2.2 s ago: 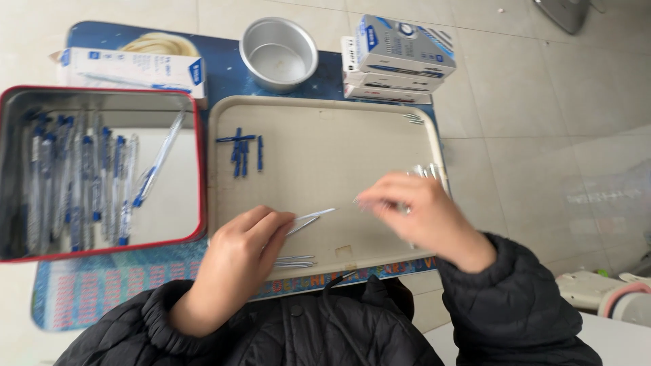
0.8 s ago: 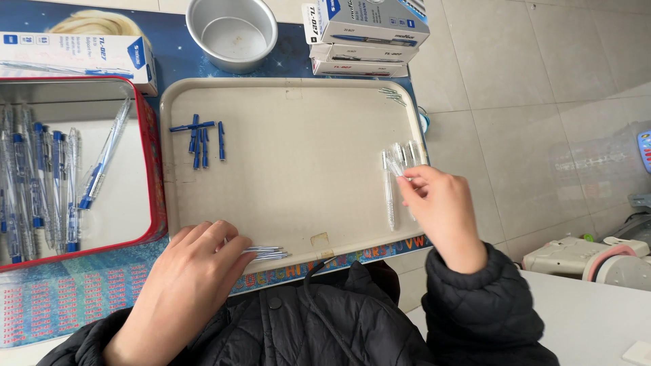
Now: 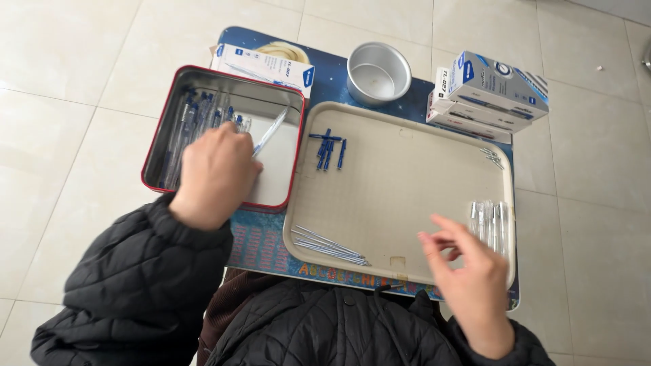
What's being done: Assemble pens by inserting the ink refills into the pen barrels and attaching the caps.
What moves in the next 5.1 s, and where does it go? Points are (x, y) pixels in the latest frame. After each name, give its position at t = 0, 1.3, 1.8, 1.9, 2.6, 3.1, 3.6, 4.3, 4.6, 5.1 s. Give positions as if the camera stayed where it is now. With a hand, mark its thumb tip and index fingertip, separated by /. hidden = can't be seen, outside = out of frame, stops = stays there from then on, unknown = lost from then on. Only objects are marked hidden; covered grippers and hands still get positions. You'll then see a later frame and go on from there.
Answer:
clear ballpoint pen barrel: (267, 135) (438, 249) (438, 247) (436, 246) (426, 232) (452, 243) (463, 244) (441, 242) (540, 176) (531, 155)
blue pen cap with clip: hidden hidden hidden hidden (371, 230) (306, 157) (322, 149) stops
thin ink refill: hidden hidden hidden hidden hidden hidden hidden (370, 243) (343, 227) (336, 221)
left hand: (251, 163)/(239, 158) (382, 255)/(383, 247) (385, 251)/(385, 244) (384, 250)/(383, 243) (353, 229)/(341, 249) (293, 173)/(298, 184) (384, 257)/(396, 260) (359, 237)/(352, 240) (319, 233)/(327, 230) (302, 231)/(320, 222)
right hand: (425, 238)/(434, 220) (415, 254)/(404, 247) (413, 248)/(407, 246) (416, 245)/(407, 244) (436, 229)/(421, 230) (437, 241)/(422, 242) (433, 244)/(421, 248) (405, 243)/(400, 248) (499, 183)/(499, 183) (512, 164)/(522, 158)

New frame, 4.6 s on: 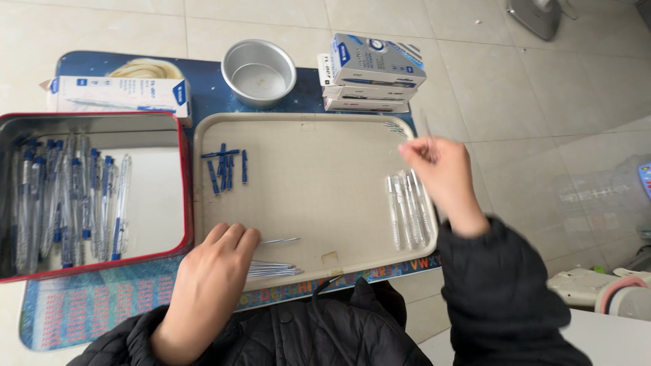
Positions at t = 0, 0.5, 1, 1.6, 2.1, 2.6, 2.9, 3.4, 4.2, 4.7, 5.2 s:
clear ballpoint pen barrel: (428, 140) (421, 121) (411, 194) (419, 192) hidden hidden hidden hidden hidden hidden hidden
thin ink refill: (267, 242) (260, 238) (264, 237) (262, 250) (251, 247) hidden hidden hidden hidden hidden hidden
clear ballpoint pen barrel: (121, 206) (121, 206) (121, 206) (121, 206) (128, 188) (296, 212) (364, 236) (361, 236) (357, 220) (361, 218) (372, 231)
blue pen cap with clip: hidden hidden hidden hidden hidden hidden hidden hidden (294, 238) (225, 180) (219, 168)
left hand: (242, 257)/(250, 252) (225, 260)/(241, 245) (224, 261)/(245, 250) (252, 262)/(256, 251) (142, 210)/(112, 219) (261, 232)/(255, 236) (326, 259)/(327, 231) (305, 260)/(305, 249) (270, 240)/(265, 261) (228, 182)/(212, 207) (294, 224)/(302, 211)
right hand: (398, 155)/(399, 155) (408, 133)/(416, 125) (409, 196)/(410, 191) (414, 199)/(420, 194) (355, 228)/(350, 223) (333, 262)/(324, 227) (356, 242)/(338, 229) (356, 243)/(344, 237) (361, 219)/(350, 218) (362, 217)/(352, 217) (352, 237)/(342, 232)

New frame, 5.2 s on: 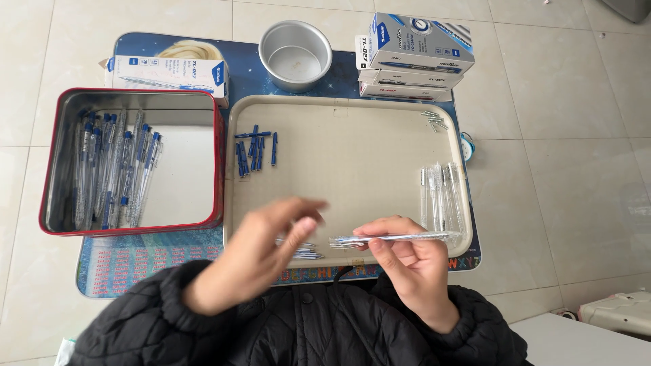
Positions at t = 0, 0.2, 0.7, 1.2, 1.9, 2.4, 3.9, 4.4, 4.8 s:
clear ballpoint pen barrel: (395, 238) (388, 232) (470, 194) (475, 153) (467, 116) (470, 182) hidden hidden hidden
thin ink refill: hidden hidden (337, 228) (309, 207) (293, 218) (293, 224) hidden hidden hidden
clear ballpoint pen barrel: (145, 178) (145, 178) (145, 178) (145, 178) (145, 178) (145, 178) hidden (177, 130) (353, 227)
left hand: (313, 222)/(323, 208) (326, 241)/(340, 251) (310, 236)/(314, 251) (292, 217)/(287, 222) (247, 235)/(271, 221) (245, 243)/(276, 220) (172, 166)/(155, 168) (179, 138)/(163, 143) (363, 249)/(350, 233)
right hand: (373, 241)/(363, 234) (366, 236)/(358, 233) (439, 207)/(427, 207) (440, 161)/(437, 158) (449, 124)/(457, 121) (473, 195)/(471, 184) (416, 364)/(399, 350) (373, 252)/(362, 239) (358, 232)/(346, 203)

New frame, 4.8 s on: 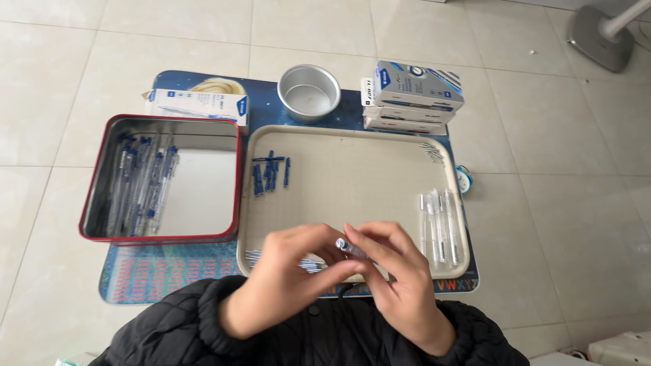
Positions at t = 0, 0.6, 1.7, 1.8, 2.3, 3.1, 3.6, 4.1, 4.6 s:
clear ballpoint pen barrel: (353, 250) (359, 251) (376, 248) (376, 248) (375, 248) (365, 245) (418, 227) (414, 263) (475, 176)
blue pen cap with clip: hidden (338, 246) hidden hidden (268, 179) hidden hidden hidden hidden
thin ink refill: hidden hidden hidden hidden hidden hidden (343, 242) (337, 246) (309, 233)
left hand: (362, 271)/(350, 256) (334, 252)/(338, 239) (257, 219)/(276, 218) (260, 218)/(280, 212) (265, 204)/(273, 205) (339, 252)/(347, 235) (324, 248)/(331, 256) (315, 253)/(325, 250) (269, 250)/(293, 229)
right hand: (357, 255)/(347, 228) (359, 258)/(345, 237) (365, 251)/(352, 240) (365, 253)/(353, 240) (364, 253)/(351, 241) (366, 244)/(349, 234) (396, 232)/(372, 233) (375, 259)/(371, 231) (459, 172)/(456, 172)

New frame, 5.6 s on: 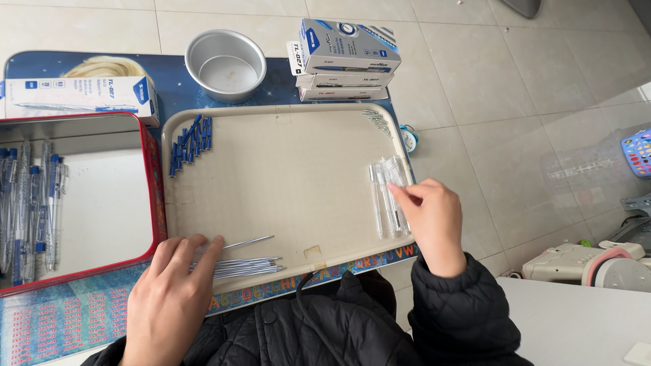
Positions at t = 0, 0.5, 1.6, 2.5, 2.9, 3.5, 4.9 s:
clear ballpoint pen barrel: (53, 211) (53, 211) (98, 184) (270, 250) (304, 238) (311, 241) (326, 232)
blue pen cap with clip: hidden hidden hidden hidden hidden (289, 242) (216, 168)
left hand: (190, 272)/(216, 241) (202, 277)/(219, 248) (84, 209)/(71, 214) (288, 263)/(280, 258) (279, 245)/(279, 217) (278, 246)/(274, 251) (202, 197)/(213, 194)
right hand: (392, 189)/(403, 207) (395, 179)/(405, 180) (339, 216)/(336, 213) (319, 257)/(322, 228) (325, 243)/(308, 234) (320, 244)/(310, 236) (330, 235)/(316, 226)

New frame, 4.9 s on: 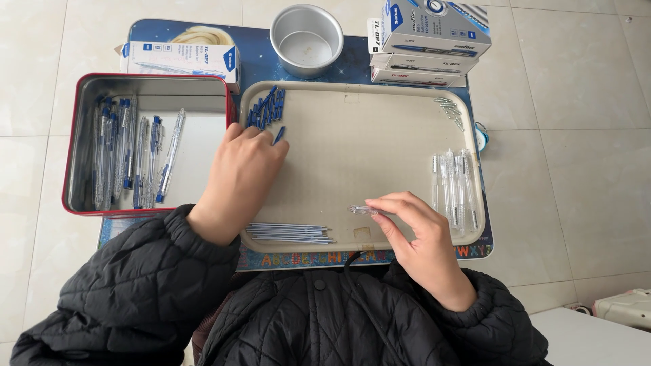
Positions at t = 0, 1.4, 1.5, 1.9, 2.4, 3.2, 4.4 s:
clear ballpoint pen barrel: (374, 210) (373, 224) (379, 222) (471, 126) (485, 139) (448, 178) hidden
blue pen cap with clip: (279, 135) (284, 115) stops
thin ink refill: hidden (333, 219) (331, 214) (289, 209) (291, 209) (295, 220) hidden
clear pen with blue cap: (172, 156) (172, 156) (172, 156) (172, 156) (172, 156) (172, 156) (346, 229)
left hand: (263, 160)/(273, 159) (315, 225)/(328, 216) (307, 222)/(320, 212) (256, 224)/(278, 203) (256, 226)/(283, 207) (270, 231)/(289, 217) (356, 237)/(341, 233)
right hand: (378, 214)/(365, 202) (358, 224)/(348, 216) (367, 218)/(355, 212) (458, 126)/(465, 136) (482, 151)/(489, 124) (444, 180)/(454, 174) (362, 233)/(353, 220)

